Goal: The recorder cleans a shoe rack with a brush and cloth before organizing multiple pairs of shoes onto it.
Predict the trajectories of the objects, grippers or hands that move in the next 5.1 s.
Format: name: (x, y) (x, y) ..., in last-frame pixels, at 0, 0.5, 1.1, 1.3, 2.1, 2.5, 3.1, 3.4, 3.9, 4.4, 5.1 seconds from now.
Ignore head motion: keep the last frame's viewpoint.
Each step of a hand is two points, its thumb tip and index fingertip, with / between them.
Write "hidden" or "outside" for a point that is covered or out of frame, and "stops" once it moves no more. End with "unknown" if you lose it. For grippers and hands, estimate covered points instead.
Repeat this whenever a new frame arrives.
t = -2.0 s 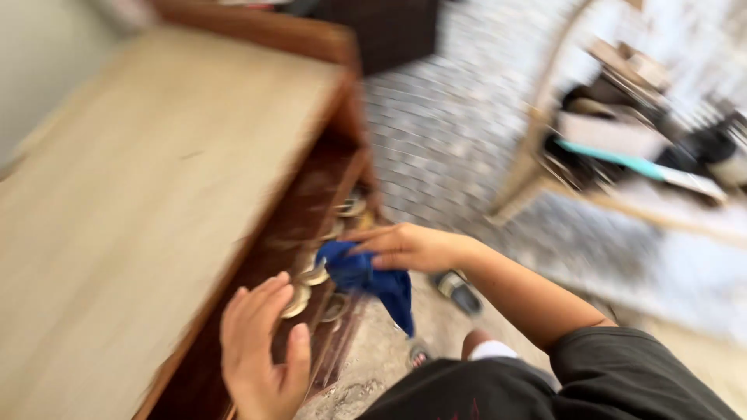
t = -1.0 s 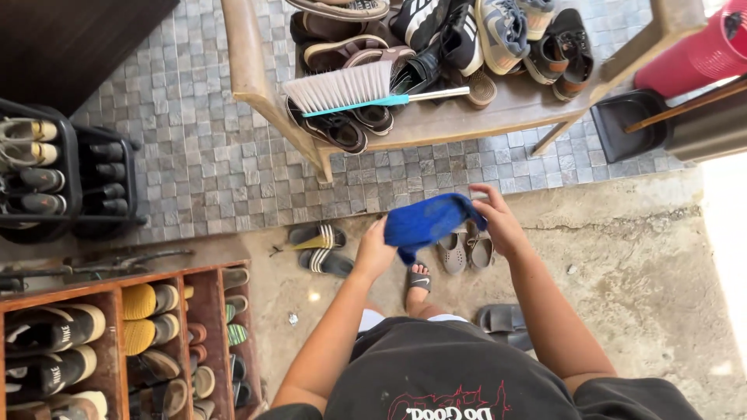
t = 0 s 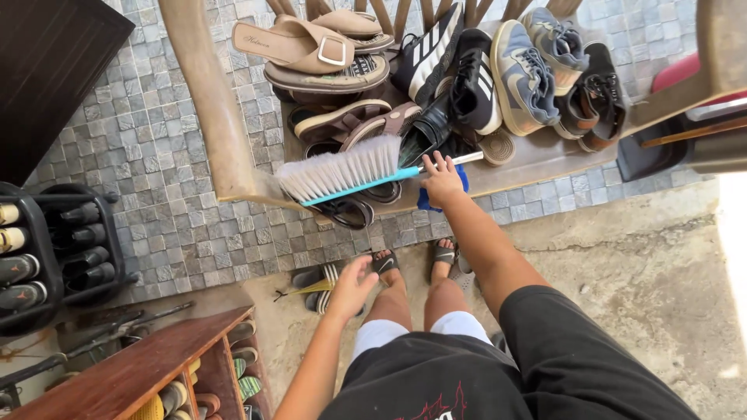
blue cloth: (449, 187) (443, 230) (560, 156) (580, 148) (481, 162) (474, 150) (442, 167) stops
turquoise hand brush: (356, 177) (393, 174) (597, 81) (607, 80) (588, 49) stops
black running shoe with three white stripes: (427, 54) (427, 54) (427, 54) (427, 54) (406, 79) (434, 70) (383, 84) (392, 94) (417, 109) (419, 121) (419, 121)
black running shoe with three white stripes: (474, 84) (474, 84) (474, 84) (474, 84) (449, 104) (467, 104) (430, 85) (446, 103) (456, 122) (452, 118) (454, 111)
left hand: (375, 277)/(370, 258) (396, 270)/(391, 254) (443, 236)/(437, 221) (444, 238)/(438, 222) (384, 125)/(365, 96) (420, 118)/(408, 109) (400, 157)/(387, 146) (402, 162)/(387, 149) (423, 164)/(411, 147) (447, 182)/(437, 161) (469, 173)/(471, 171)
right hand: (434, 196)/(424, 187) (445, 244)/(445, 230) (551, 154)/(562, 139) (564, 153)/(581, 137) (440, 186)/(440, 166) (466, 162)/(475, 152) (431, 138)/(441, 125) (451, 179)/(464, 165) (452, 188)/(466, 177) (452, 184)/(466, 177) (462, 189)/(468, 173)

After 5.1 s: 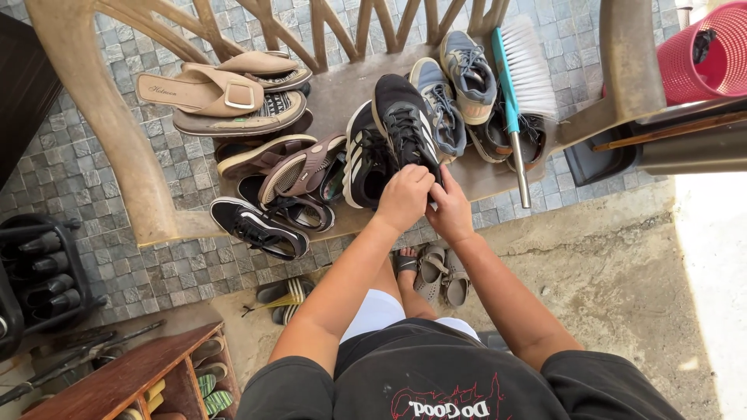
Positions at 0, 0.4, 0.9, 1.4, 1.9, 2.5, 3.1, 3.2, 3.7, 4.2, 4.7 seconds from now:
black running shoe with three white stripes: (366, 154) (366, 154) (366, 154) (361, 143) (353, 123) (348, 122) (333, 149) (381, 165) (382, 178) (344, 133) (333, 132)
black running shoe with three white stripes: (406, 126) (401, 136) (420, 128) (430, 133) (397, 122) (394, 135) (534, 142) (433, 165) (429, 176) (476, 142) (436, 136)
left hand: (427, 187)/(429, 185) (423, 189)/(420, 183) (431, 175)/(434, 171) (396, 181)/(383, 169) (389, 154)/(366, 150) (349, 183)/(348, 177) (336, 183)/(330, 168) (366, 195)/(365, 176) (377, 216)/(377, 194) (311, 175)/(329, 154) (297, 181)/(315, 162)
right hand: (425, 200)/(429, 185) (427, 201)/(432, 195) (428, 200)/(438, 186) (432, 197)/(444, 189) (388, 192)/(396, 179) (385, 203)/(391, 186) (508, 178)/(506, 177) (445, 224)/(439, 204) (439, 221)/(432, 205) (485, 182)/(475, 180) (453, 177)/(439, 174)

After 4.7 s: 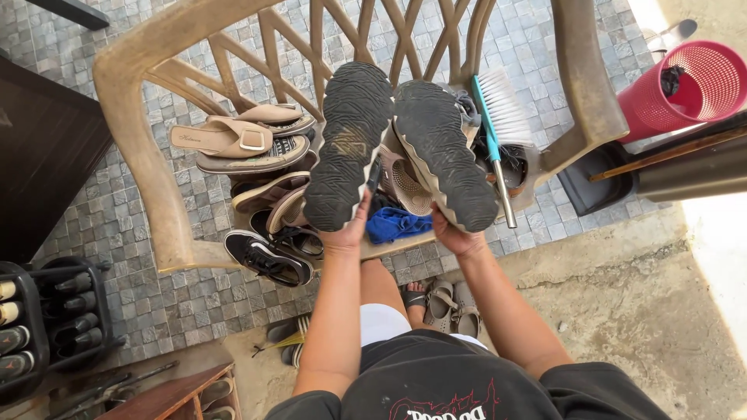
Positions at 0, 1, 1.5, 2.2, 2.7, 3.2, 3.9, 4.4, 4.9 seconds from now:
turquoise hand brush: (495, 119) (495, 119) (552, 87) (359, 204) (406, 152) (405, 111) stops
black running shoe with three white stripes: (348, 146) (367, 153) (371, 148) (315, 217) (322, 223) (309, 298) outside outside outside
black running shoe with three white stripes: (444, 154) (406, 155) (410, 155) (358, 243) (365, 230) (341, 274) outside outside outside
left hand: (314, 190)/(331, 174) (404, 195)/(385, 188) (395, 189)/(387, 184) (341, 234)/(341, 231) (339, 257)/(338, 255) (344, 312)/(334, 306) outside outside outside
right hand: (459, 192)/(446, 189) (440, 188)/(442, 188) (540, 170)/(536, 173) (458, 250)/(452, 245) (474, 217)/(473, 211) (398, 344)/(366, 318) outside outside outside

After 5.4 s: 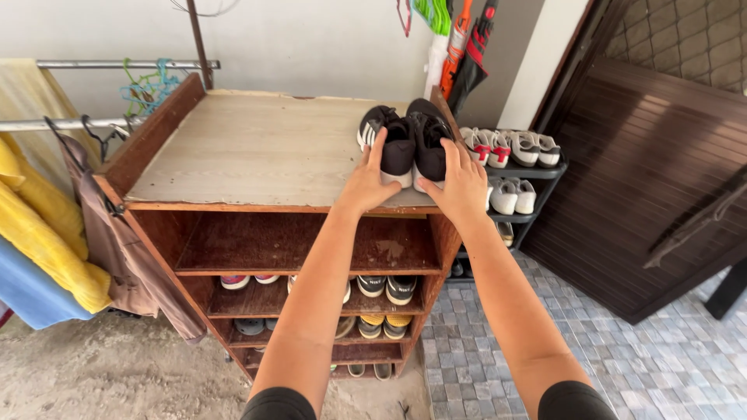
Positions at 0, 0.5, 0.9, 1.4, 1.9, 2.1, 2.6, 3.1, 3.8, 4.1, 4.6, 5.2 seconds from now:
black running shoe with three white stripes: (386, 142) (408, 163) stops
black running shoe with three white stripes: (430, 140) (456, 169) stops
black skate shoe with white side stripe: outside outside outside outside outside outside outside outside outside (294, 402) (236, 176) (282, 147)
black skate shoe with white side stripe: outside outside outside outside outside outside outside outside outside (365, 380) (285, 166) (318, 156)
left hand: (398, 189)/(384, 128) (482, 353)/(491, 320) outside outside outside outside outside outside outside outside (255, 208)/(250, 186) (303, 181)/(306, 160)
right hand: (422, 184)/(446, 144) (532, 366)/(561, 348) outside outside outside outside outside outside outside outside (303, 197)/(298, 173) (342, 186)/(345, 164)

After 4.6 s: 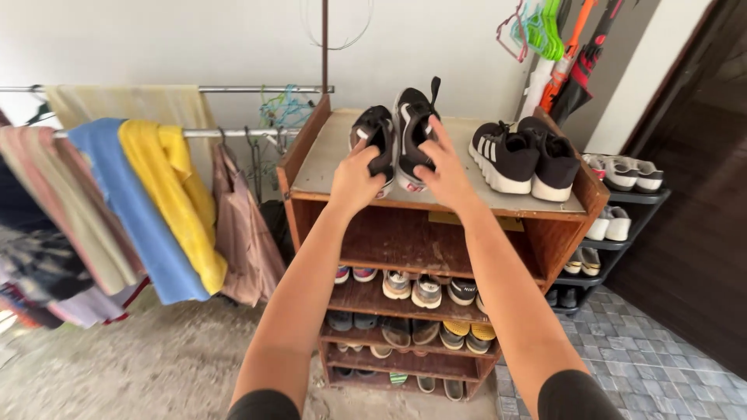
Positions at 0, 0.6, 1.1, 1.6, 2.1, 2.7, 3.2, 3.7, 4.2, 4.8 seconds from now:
black skate shoe with white side stripe: (372, 146) (393, 132) (394, 131) (399, 133) hidden hidden hidden hidden hidden hidden
black skate shoe with white side stripe: (414, 138) (429, 138) (428, 137) (436, 140) hidden hidden hidden hidden hidden hidden
left hand: (380, 176)/(378, 157) (407, 164)/(411, 146) (413, 165)/(414, 146) (447, 194)/(444, 151) outside outside outside outside outside outside
right hand: (417, 170)/(416, 149) (443, 169)/(447, 149) (440, 164)/(442, 146) (494, 224)/(515, 202) outside outside outside outside outside outside

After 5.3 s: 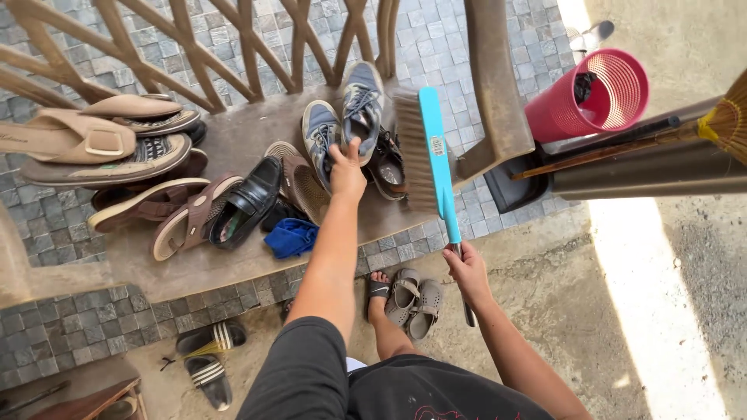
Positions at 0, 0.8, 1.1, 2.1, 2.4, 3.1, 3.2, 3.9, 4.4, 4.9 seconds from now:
turquoise hand brush: (430, 161) (392, 166) (397, 168) (273, 201) (323, 154) (225, 270) (226, 319) outside (302, 199) (324, 174)
blue-grey sneaker: (321, 140) (321, 140) (321, 140) (316, 203) (276, 264) outside outside outside outside outside
blue-grey sneaker: (362, 111) (304, 172) (285, 135) (302, 149) (260, 209) (202, 313) (205, 341) (191, 341) (225, 351) (242, 344)
left hand: (352, 173)/(356, 141) (339, 221)/(323, 213) (315, 191)/(316, 188) (299, 209)/(297, 209) (271, 254)/(270, 253) (226, 337)/(237, 318) (222, 348)/(232, 327) (237, 383)/(234, 385) (264, 377)/(253, 378) (286, 358)/(260, 366)
right hand: (445, 251)/(446, 253) (428, 235)/(422, 243) (436, 240)/(429, 246) (355, 244)/(360, 238) (386, 195)/(393, 192) (341, 275)/(335, 283) (338, 294)/(334, 303) (298, 370)/(303, 367) (356, 238)/(356, 230) (326, 379)/(286, 374)

